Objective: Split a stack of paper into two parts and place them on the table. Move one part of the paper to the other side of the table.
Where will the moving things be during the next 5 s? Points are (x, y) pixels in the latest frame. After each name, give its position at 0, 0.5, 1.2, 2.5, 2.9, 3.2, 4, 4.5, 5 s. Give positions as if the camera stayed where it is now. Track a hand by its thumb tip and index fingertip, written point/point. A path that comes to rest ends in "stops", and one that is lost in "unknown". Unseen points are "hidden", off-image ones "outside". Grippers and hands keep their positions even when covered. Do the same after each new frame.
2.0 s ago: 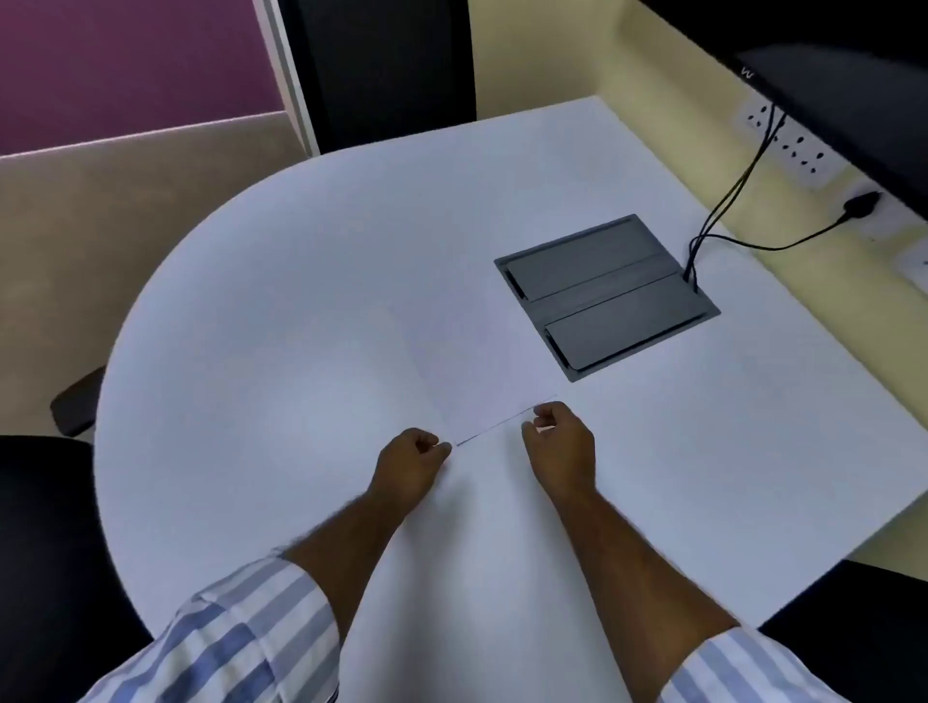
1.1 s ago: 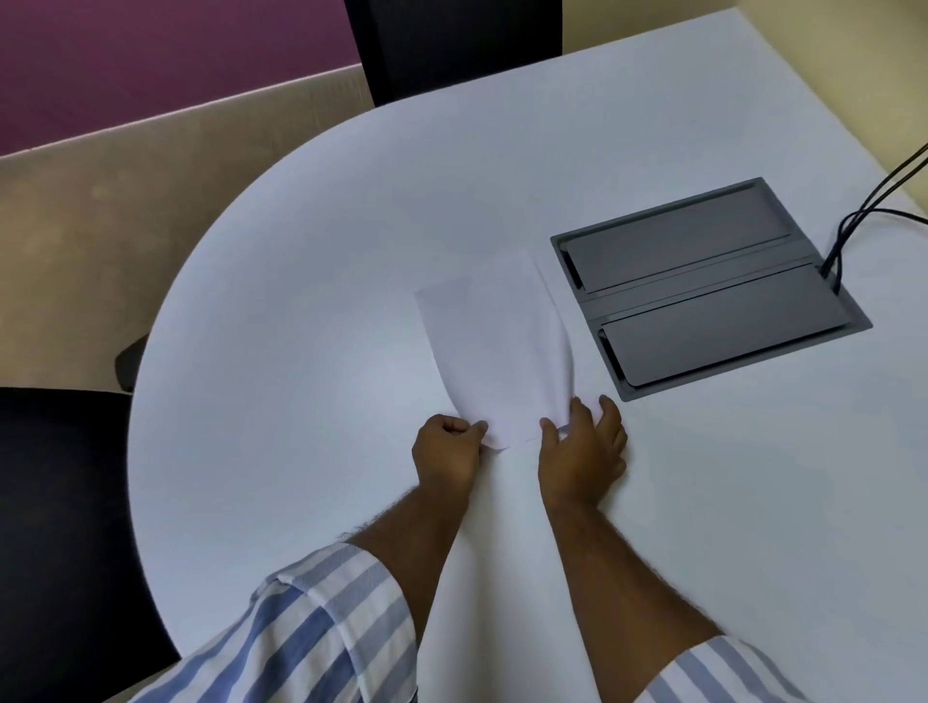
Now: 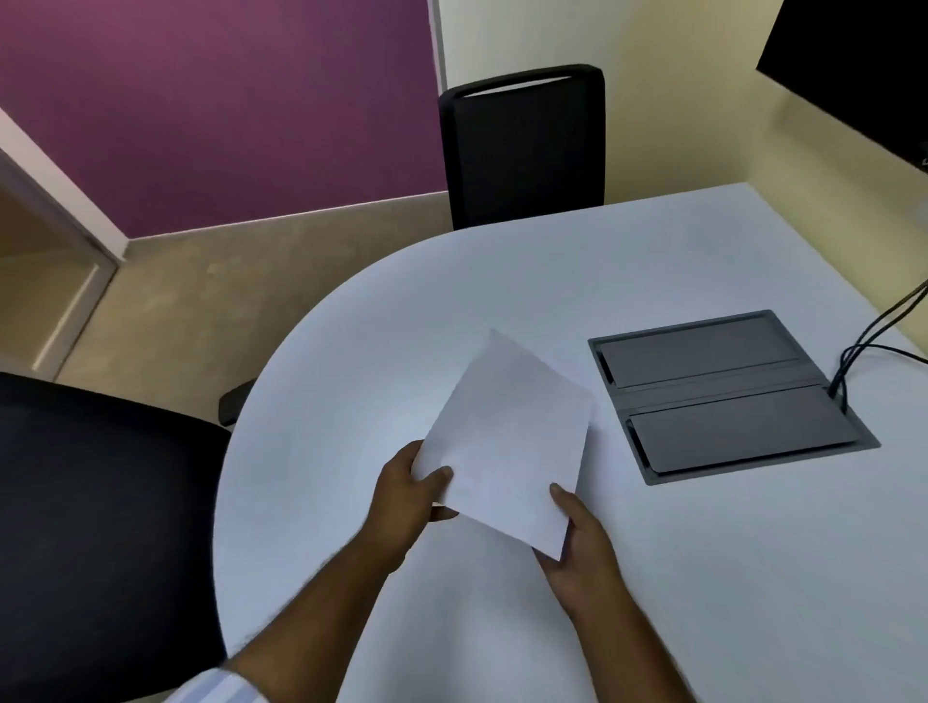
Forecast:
white paper sheet: (508, 442) (406, 475) (358, 474) stops
white paper sheet: (599, 435) (599, 435) (599, 435) (599, 435) (599, 435) (599, 435) (538, 430) (546, 428) (571, 415)
left hand: (444, 468)/(444, 445) (313, 472)/(310, 460) (289, 541)/(282, 490) (326, 530)/(323, 478) (447, 514)/(444, 478) (510, 506)/(500, 496) (529, 497)/(506, 484) (515, 477)/(515, 485) (537, 460)/(534, 469)
right hand: (543, 489)/(537, 479) (432, 525)/(441, 532) (378, 542)/(374, 550) (405, 536)/(433, 500) (526, 514)/(551, 488) (603, 506)/(624, 488) (605, 498)/(612, 476) (619, 461)/(626, 461) (644, 472)/(644, 472)

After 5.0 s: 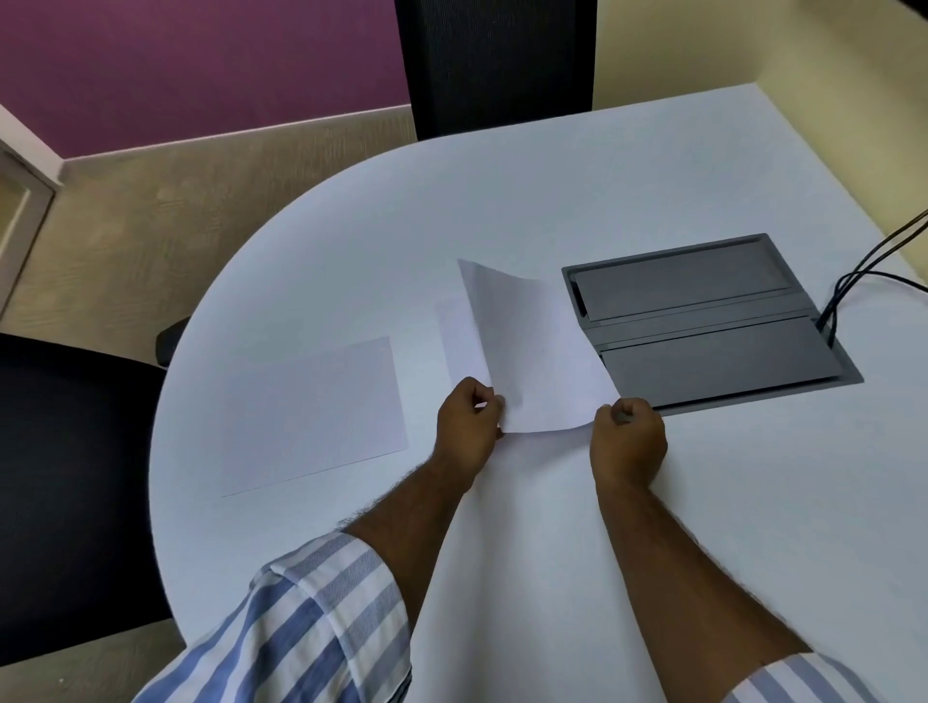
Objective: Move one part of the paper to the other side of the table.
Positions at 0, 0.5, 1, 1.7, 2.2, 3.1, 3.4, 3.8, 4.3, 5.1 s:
white paper sheet: (536, 352) (545, 372) (593, 465) (784, 573) (782, 562) (815, 565) (807, 561) stops
left hand: (493, 402)/(489, 410) (502, 456)/(490, 473) (540, 567)/(544, 541) (751, 677)/(728, 624) (808, 694)/(728, 592) (791, 680)/(767, 606) (800, 674)/(769, 584) (787, 667)/(759, 576) (788, 664)/(759, 575) (756, 678)/(707, 584)
right hand: (611, 412)/(611, 412) (614, 442)/(619, 441) (719, 595)/(745, 583) outside (923, 657)/outside outside outside (899, 669)/(917, 628) (899, 664)/(919, 624) (883, 644)/(907, 607)

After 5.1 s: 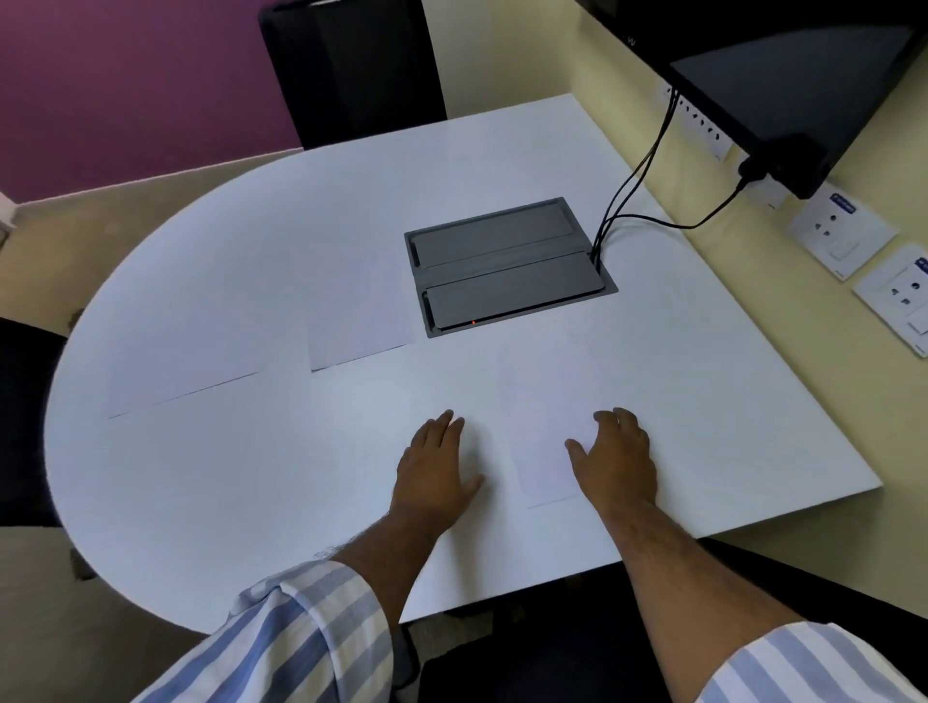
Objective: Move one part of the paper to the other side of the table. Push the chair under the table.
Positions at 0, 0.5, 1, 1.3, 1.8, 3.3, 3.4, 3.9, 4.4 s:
left hand: (475, 471)/(449, 415) (310, 495)/(289, 445) (3, 591)/(0, 538) outside outside outside outside outside outside/(21, 140)
right hand: (571, 442)/(596, 420) (449, 466)/(480, 437) (152, 548)/(198, 504) outside/(58, 497) outside outside outside outside outside/(14, 190)

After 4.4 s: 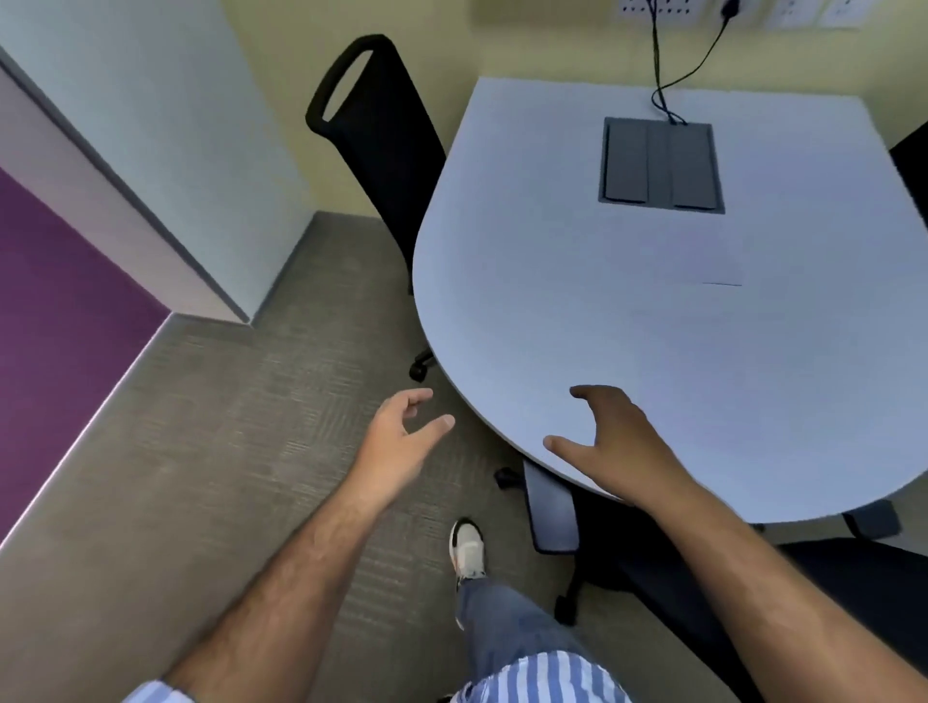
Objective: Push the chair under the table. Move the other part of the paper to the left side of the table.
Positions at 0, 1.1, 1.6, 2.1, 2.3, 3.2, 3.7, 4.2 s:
white paper sheet: (679, 249) (679, 249) (679, 249) (679, 249) (656, 252) (632, 246) (588, 218) (560, 199)
left hand: (449, 409)/(435, 385) (577, 238)/(572, 231) (608, 209)/(600, 209) (608, 234)/(614, 214) (609, 234)/(618, 212) (588, 210)/(576, 211) (558, 188)/(564, 172) (508, 183)/(512, 175)
right hand: (549, 430)/(574, 381) (604, 261)/(634, 262) (620, 259)/(622, 256) (608, 258)/(633, 277) (610, 260)/(639, 274) (608, 265)/(612, 263) (587, 240)/(582, 242) (557, 233)/(545, 237)

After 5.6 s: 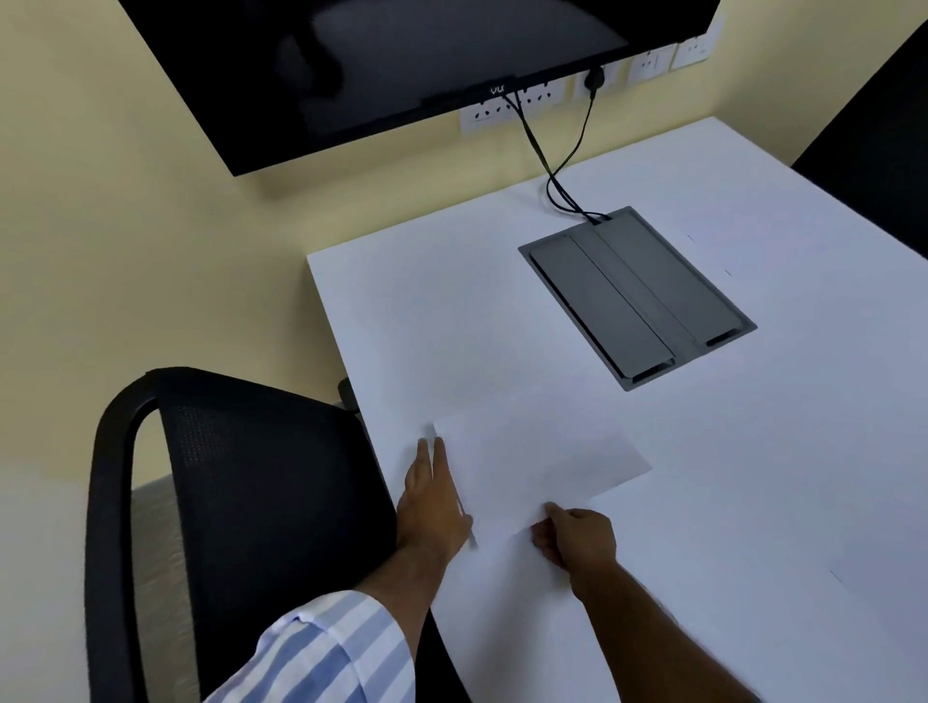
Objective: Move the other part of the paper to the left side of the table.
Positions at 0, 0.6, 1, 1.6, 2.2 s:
white paper sheet: (536, 459) (520, 451) stops
left hand: (470, 518)/(432, 439) (475, 517)/(456, 458) (474, 516)/(463, 473) (482, 533)/(467, 486) (480, 527)/(461, 478)
right hand: (548, 509)/(542, 534) (538, 503)/(561, 473) (538, 501)/(569, 476) (548, 503)/(583, 484) (548, 495)/(588, 472)

